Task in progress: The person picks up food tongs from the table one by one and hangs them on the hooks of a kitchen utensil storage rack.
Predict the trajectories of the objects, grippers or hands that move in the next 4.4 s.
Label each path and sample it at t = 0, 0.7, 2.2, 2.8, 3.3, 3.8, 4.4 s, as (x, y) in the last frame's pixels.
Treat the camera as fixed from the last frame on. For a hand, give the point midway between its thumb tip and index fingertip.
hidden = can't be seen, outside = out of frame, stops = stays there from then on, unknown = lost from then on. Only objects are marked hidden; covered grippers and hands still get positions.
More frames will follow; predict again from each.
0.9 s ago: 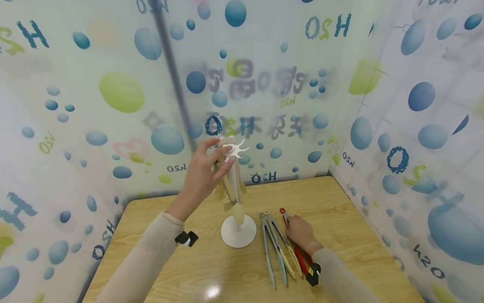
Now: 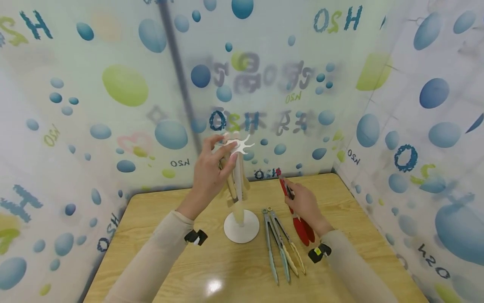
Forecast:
red tongs: (294, 210) (277, 169) (266, 172) (258, 176) (252, 177) (249, 177) (248, 176)
right hand: (281, 188) (268, 156) (255, 158) (251, 161) (248, 163) (246, 162) (259, 174)

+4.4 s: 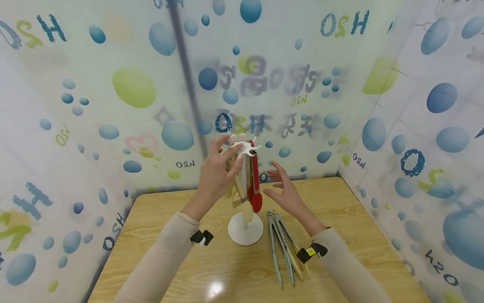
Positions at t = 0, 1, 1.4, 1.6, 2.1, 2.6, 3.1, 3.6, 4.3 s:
beige tongs: (293, 248) (292, 247) (295, 247) (297, 247) (297, 247) (297, 247) (299, 239) (296, 219) (288, 183)
right hand: (264, 176) (278, 232) (284, 230) (287, 230) (287, 229) (285, 227) (284, 216) (285, 199) (280, 173)

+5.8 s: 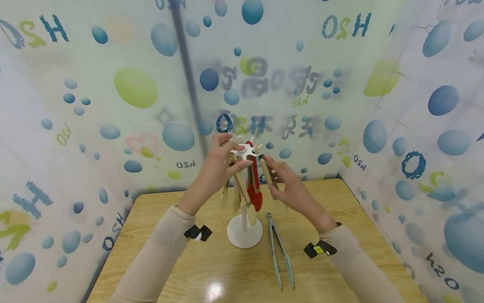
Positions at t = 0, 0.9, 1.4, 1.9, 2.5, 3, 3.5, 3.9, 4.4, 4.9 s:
beige tongs: (271, 183) (262, 186) stops
left hand: (243, 156) (243, 156) (243, 156) (242, 155) (242, 155) (243, 155) (242, 152) (241, 147) (237, 144) (237, 145)
right hand: (263, 171) (257, 173) (257, 174) (261, 178) (269, 234) (267, 238) (267, 237) (267, 237) (267, 235) (270, 227)

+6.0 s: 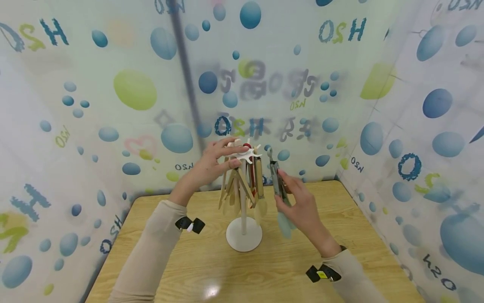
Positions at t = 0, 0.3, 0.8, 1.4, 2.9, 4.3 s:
light blue tongs: (281, 194) (277, 194) (274, 192) (269, 192) (263, 190) (259, 193)
right hand: (274, 185) (271, 186) (268, 184) (262, 186) (259, 184) (256, 186)

